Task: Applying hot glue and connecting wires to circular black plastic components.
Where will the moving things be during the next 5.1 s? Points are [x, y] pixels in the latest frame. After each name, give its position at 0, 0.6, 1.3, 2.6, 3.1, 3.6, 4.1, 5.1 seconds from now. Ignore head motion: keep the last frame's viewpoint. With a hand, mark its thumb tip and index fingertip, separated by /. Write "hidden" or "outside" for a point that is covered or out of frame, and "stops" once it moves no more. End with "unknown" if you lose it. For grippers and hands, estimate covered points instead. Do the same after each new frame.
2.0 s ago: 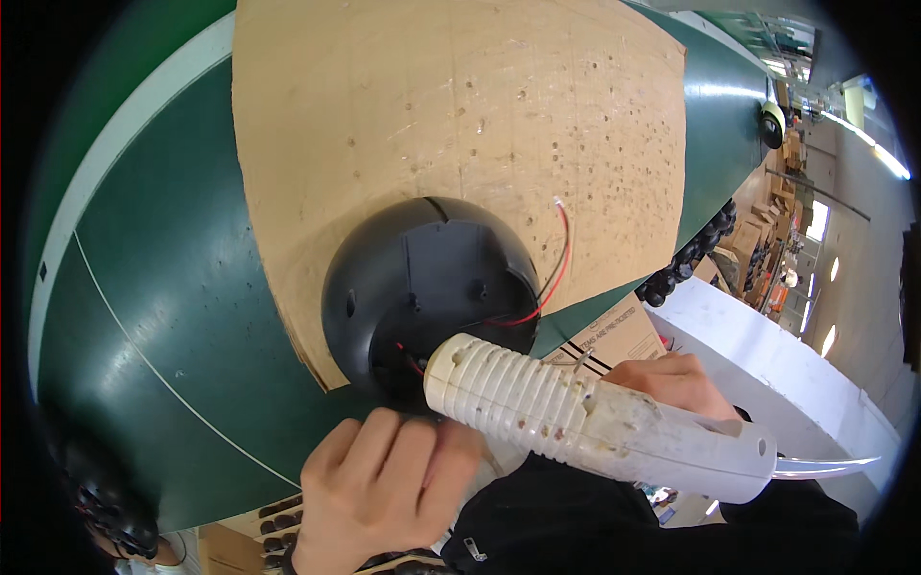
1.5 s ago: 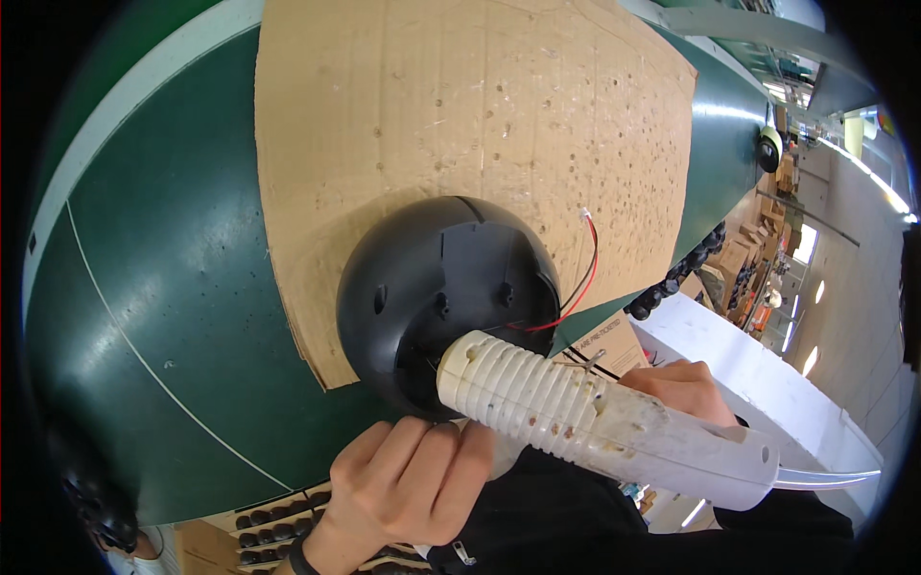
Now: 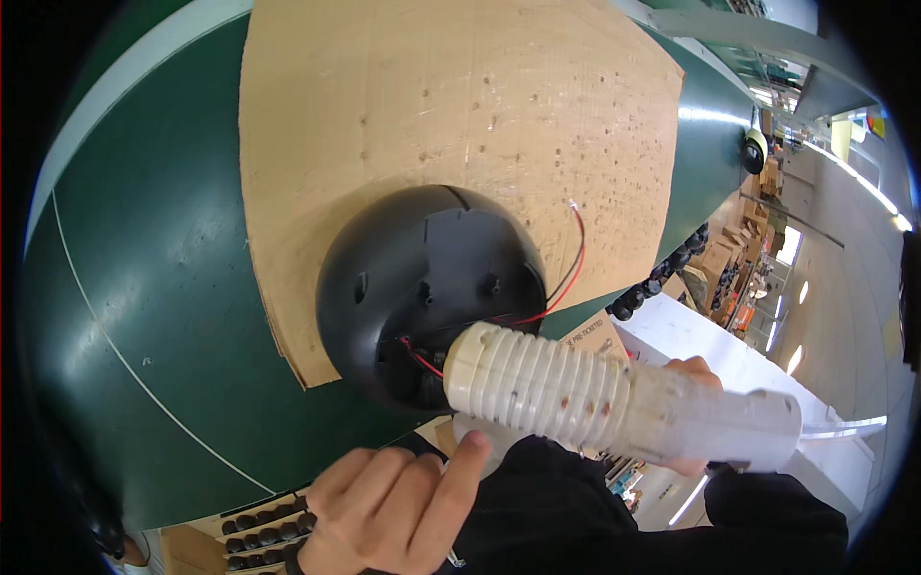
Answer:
white hot glue gun: [626, 407] [632, 389] [577, 449] [626, 432] [637, 413] [664, 400] [732, 270] outside
round black plastic housing with wires: [430, 298] [452, 292] [442, 297] [475, 294] [476, 302] [457, 313] outside outside
left hand: [461, 445]/[476, 431] [437, 439]/[440, 399] [320, 355]/[302, 338] [430, 346]/[437, 319] [504, 333]/[502, 306] [367, 394]/[380, 222] outside outside
right hand: [621, 444]/[616, 413] [639, 440]/[624, 399] [607, 451]/[590, 415] [640, 455]/[635, 422] [642, 448]/[636, 418] [679, 461]/[675, 437] [713, 331]/[701, 293] outside

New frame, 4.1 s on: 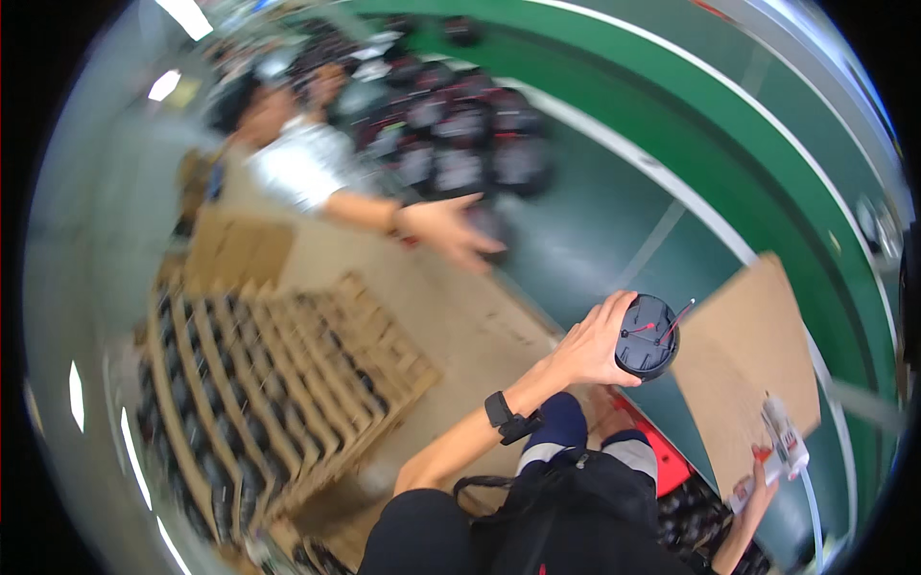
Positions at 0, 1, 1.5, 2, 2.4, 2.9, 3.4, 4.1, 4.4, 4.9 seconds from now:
white hot glue gun: [781, 438] [698, 443] [703, 389] [749, 383] [746, 374] [745, 374] [749, 383] [751, 389] [746, 389] [750, 396]
round black plastic housing with wires: [643, 336] [171, 475] hidden hidden hidden hidden hidden hidden hidden hidden
round black plastic housing with wires: hidden hidden [489, 29] [489, 29] [489, 29] [489, 29] [489, 29] [504, 46] [551, 52] [673, 91]
left hand: [634, 377]/[630, 292] [174, 479]/[168, 467] [222, 358]/[227, 344] [333, 384]/[332, 368] [554, 331]/[552, 323] [622, 153]/[618, 146] [529, 50]/[519, 36] [526, 63]/[525, 53] [545, 55]/[535, 41] [671, 95]/[666, 92]
right hand: [761, 460]/[764, 451] [684, 473]/[702, 436] [671, 407]/[683, 395] [726, 399]/[733, 395] [727, 402]/[729, 394] [730, 402]/[734, 388] [730, 407]/[735, 403] stops

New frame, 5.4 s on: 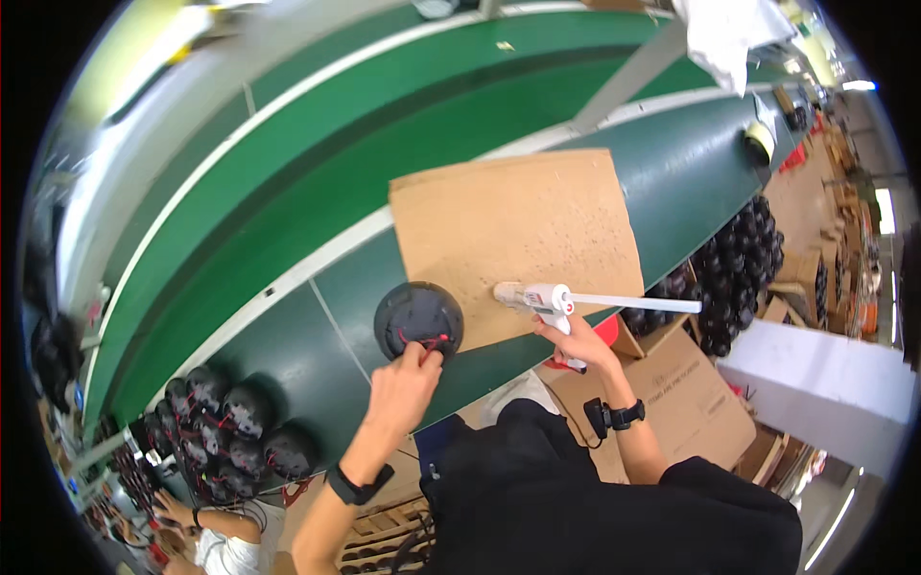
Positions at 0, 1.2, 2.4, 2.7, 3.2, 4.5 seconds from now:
white hot glue gun: [538, 300] [514, 377] [505, 385] [505, 383] [528, 389] [538, 393]
round black plastic housing with wires: [419, 323] [440, 318] [425, 316] [433, 320] [457, 334] [447, 328]
left hand: [435, 374]/[435, 361] [427, 305]/[423, 303] [423, 295]/[421, 293] [404, 310]/[403, 307] [471, 414]/[465, 384] [426, 375]/[425, 361]
right hand: [541, 327]/[540, 322] [521, 380]/[520, 364] [515, 393]/[514, 374] [515, 392]/[514, 374] [536, 393]/[533, 375] [544, 402]/[548, 385]

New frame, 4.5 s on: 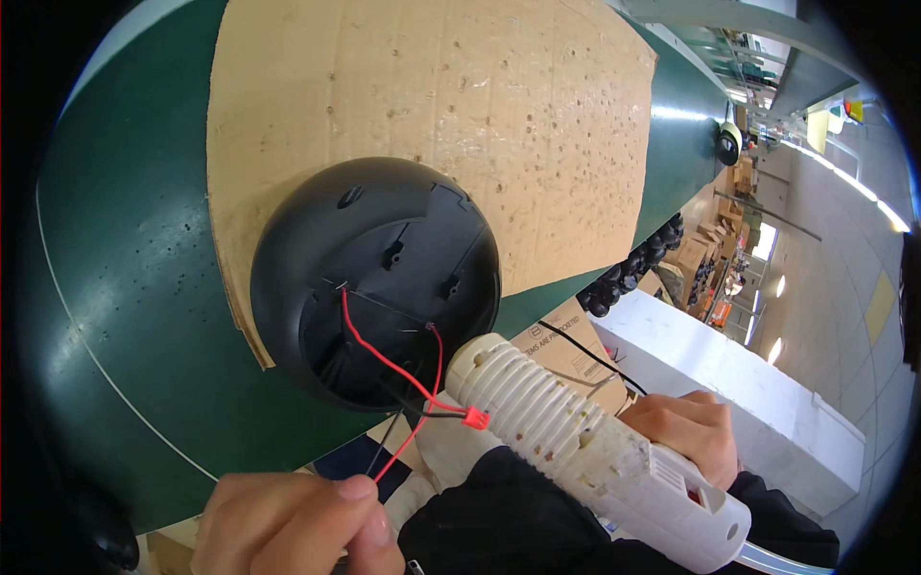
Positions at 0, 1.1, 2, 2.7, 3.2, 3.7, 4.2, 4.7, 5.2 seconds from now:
white hot glue gun: [597, 453] [685, 338] [593, 282] [622, 256] [708, 287] [572, 252] [591, 195] [600, 178] [594, 215]
round black plastic housing with wires: [376, 283] [336, 336] [222, 386] [225, 394] [180, 449] outside outside outside outside
left hand: [359, 502]/[361, 476] [374, 420]/[217, 283] [286, 440]/[136, 383] [287, 443]/[139, 387] [257, 495]/[113, 455] outside outside outside outside
right hand: [618, 473]/[624, 440] [663, 402]/[654, 359] [584, 321]/[570, 304] [613, 292]/[599, 293] [701, 329]/[674, 331] [563, 286]/[552, 290] [548, 175]/[529, 159] [574, 147]/[547, 110] [586, 237]/[547, 214]

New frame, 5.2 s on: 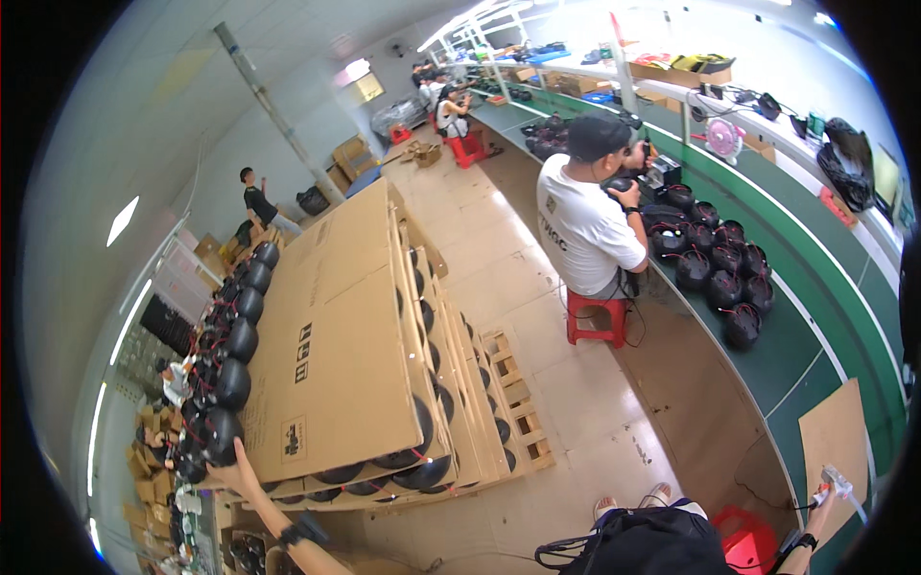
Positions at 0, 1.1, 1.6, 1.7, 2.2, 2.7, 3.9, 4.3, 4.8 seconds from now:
left hand: [232, 442]/[205, 459] [625, 467]/[618, 454] [734, 408]/[730, 368] [738, 412]/[731, 369] [738, 423]/[730, 378] [737, 420]/[733, 371] unknown
right hand: [830, 485]/[826, 480] [828, 500]/[827, 501] [829, 498]/[828, 500] [828, 498]/[827, 500] [824, 508]/[825, 508] [823, 507]/[824, 507] [828, 500]/[828, 502] [828, 504]/[829, 505] [823, 513]/[824, 512]

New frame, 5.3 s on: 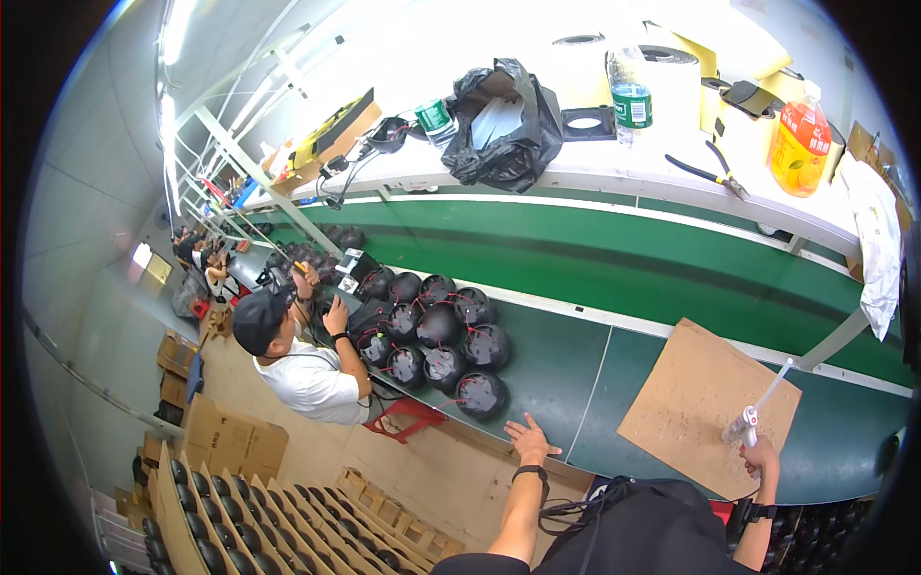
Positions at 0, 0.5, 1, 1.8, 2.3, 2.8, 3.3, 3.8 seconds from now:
white hot glue gun: [744, 425] [745, 431] [737, 426] [743, 427] [735, 426] [734, 426] [740, 433] [794, 457]
left hand: [559, 453]/[522, 414] [560, 457]/[523, 416] [548, 454]/[512, 411] [553, 454]/[516, 412] [551, 455]/[513, 414] [547, 455]/[512, 410] [542, 452]/[509, 408] [539, 451]/[509, 406]
right hand: [743, 453]/[745, 453] [740, 455]/[743, 457] [735, 453]/[735, 457] [739, 456]/[741, 456] [739, 453]/[739, 453] [736, 458]/[734, 461] [734, 459]/[733, 461] [778, 482]/[774, 470]

